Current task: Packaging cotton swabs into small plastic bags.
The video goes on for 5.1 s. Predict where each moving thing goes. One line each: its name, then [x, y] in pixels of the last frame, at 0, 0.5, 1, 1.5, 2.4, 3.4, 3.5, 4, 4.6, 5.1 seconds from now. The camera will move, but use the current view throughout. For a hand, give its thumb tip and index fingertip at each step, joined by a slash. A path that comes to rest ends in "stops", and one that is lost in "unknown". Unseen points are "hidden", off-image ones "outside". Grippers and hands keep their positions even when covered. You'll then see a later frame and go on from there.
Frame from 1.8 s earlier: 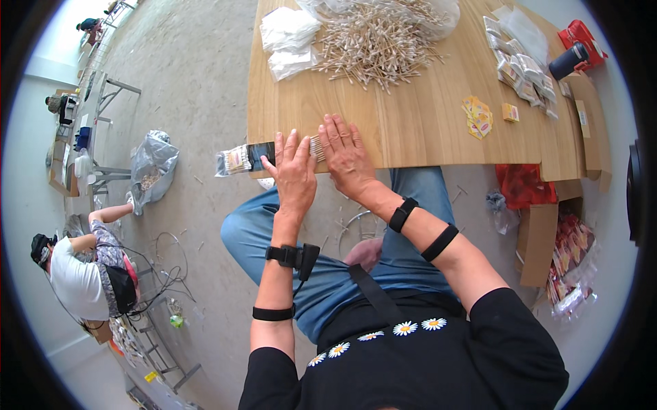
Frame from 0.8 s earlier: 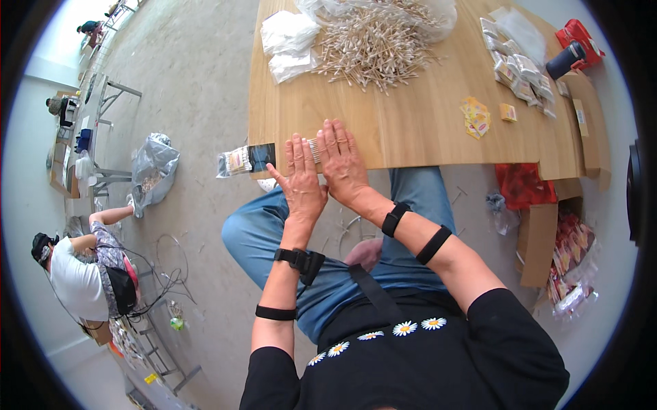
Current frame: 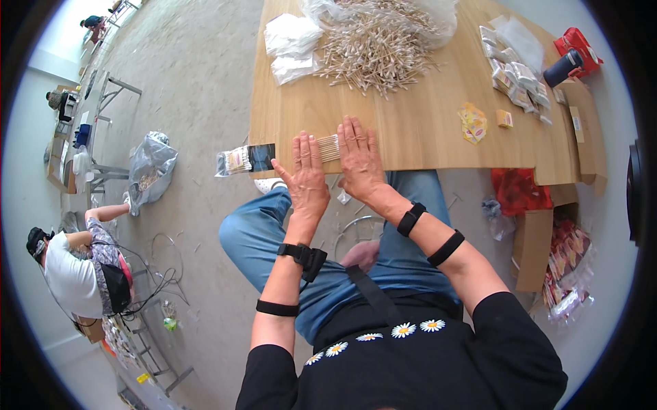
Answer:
bunch of wooden cotton swabs: [328, 149] [325, 147] [330, 148] [326, 150] [266, 154] [269, 153] [269, 153] [262, 155] [256, 157] [257, 157]
right hand: [343, 178]/[344, 126] [340, 185]/[332, 129] [343, 183]/[331, 135] [332, 189]/[326, 135] [276, 191]/[266, 140] [289, 186]/[287, 131] [285, 187]/[282, 135] [271, 188]/[272, 137] stops

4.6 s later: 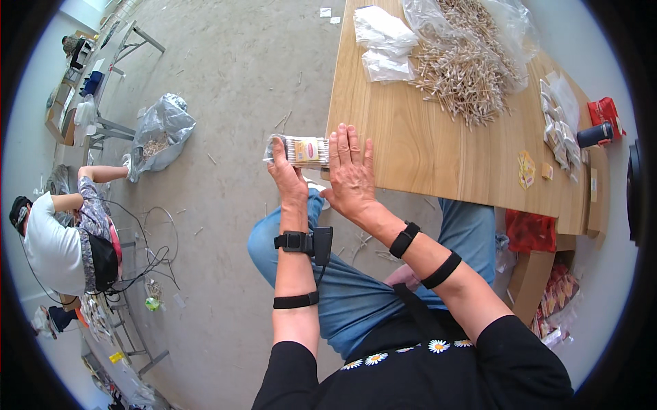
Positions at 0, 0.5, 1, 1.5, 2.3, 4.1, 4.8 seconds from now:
left hand: [276, 138]/[283, 139] [281, 138]/[284, 141] [283, 140]/[285, 141] [278, 144]/[283, 145] [253, 157]/[254, 158] [389, 196]/[396, 162] [392, 202]/[401, 167]
right hand: [324, 192]/[336, 136] [327, 189]/[339, 132] [329, 177]/[333, 128] [328, 192]/[333, 134] [346, 151]/[362, 112] [427, 146]/[422, 131] [449, 131]/[449, 128]

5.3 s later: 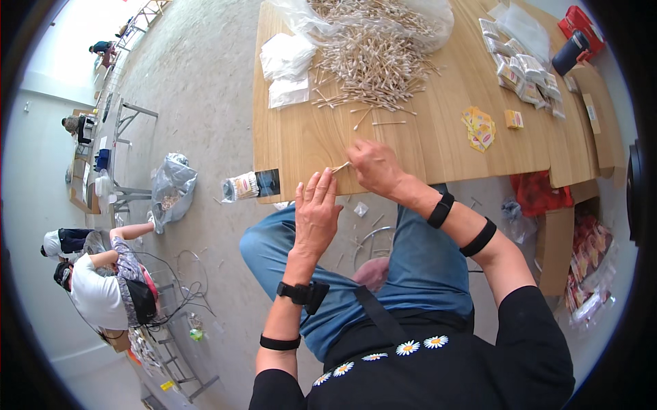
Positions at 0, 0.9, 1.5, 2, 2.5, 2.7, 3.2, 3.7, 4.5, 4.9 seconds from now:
left hand: [338, 209]/[334, 179] [345, 204]/[350, 175] [347, 204]/[349, 176] [355, 209]/[350, 177] [376, 213]/[360, 164] [375, 214]/[358, 166] [374, 212]/[358, 163] [374, 207]/[356, 155] unknown
right hand: [360, 165]/[355, 161] [366, 159]/[363, 155] [369, 164]/[367, 159] [361, 173]/[361, 167] [374, 147]/[376, 145] [378, 151]/[377, 149] [375, 146]/[372, 142] [368, 157]/[365, 155] [370, 131]/[370, 131] [372, 143]/[374, 140]

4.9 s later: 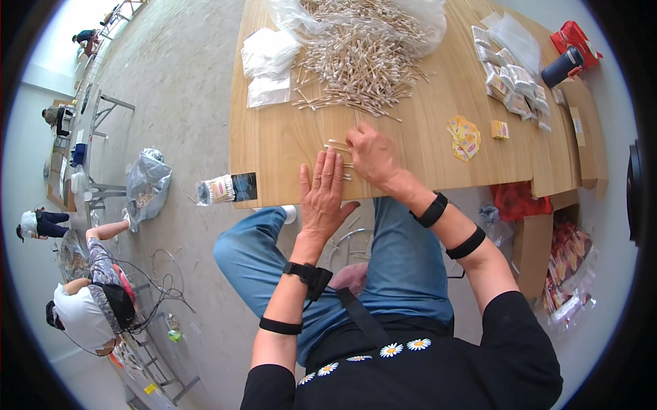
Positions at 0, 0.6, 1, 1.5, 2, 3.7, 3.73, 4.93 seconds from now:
right hand: [352, 148]/[354, 145] [311, 109]/[313, 102] [332, 99]/[328, 100] [357, 123]/[357, 121] [357, 143]/[358, 138] [365, 132]/[363, 131] [365, 133]/[363, 131] [362, 144]/[361, 141]

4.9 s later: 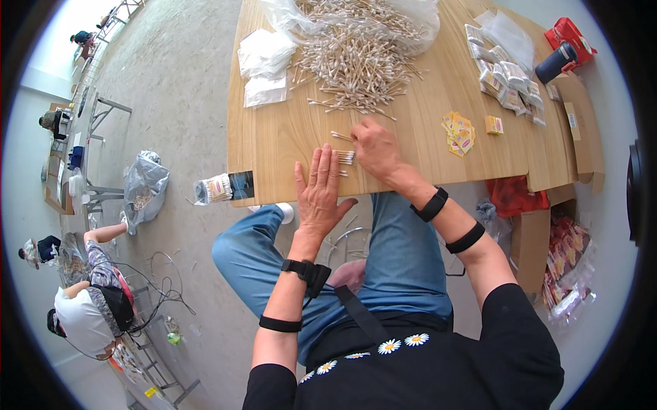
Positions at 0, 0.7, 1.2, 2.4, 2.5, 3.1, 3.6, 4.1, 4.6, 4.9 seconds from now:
right hand: [358, 142]/[356, 138] [393, 123]/[393, 119] [366, 136]/[364, 134] [340, 106]/[343, 103] [339, 106]/[341, 103] [365, 129]/[367, 127] [367, 143]/[368, 140] [355, 119]/[354, 116] [353, 135]/[351, 130] [359, 137]/[358, 131]

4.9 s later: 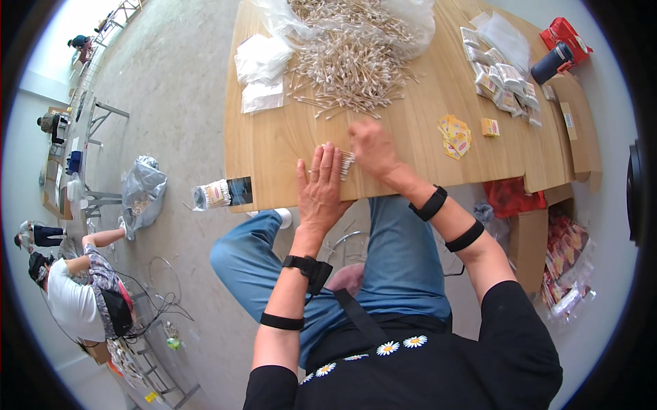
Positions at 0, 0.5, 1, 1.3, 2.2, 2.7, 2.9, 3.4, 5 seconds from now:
bunch of wooden cotton swabs: [337, 164] [335, 164] [334, 164] [324, 170] [302, 173] [307, 171] [310, 171] [315, 169] hidden
right hand: [355, 141]/[354, 136] [354, 105]/[357, 92] [354, 195]/[352, 143] [341, 201]/[329, 155] [319, 199]/[308, 159] [316, 193]/[307, 157] [314, 197]/[306, 160] [332, 198]/[334, 150] unknown

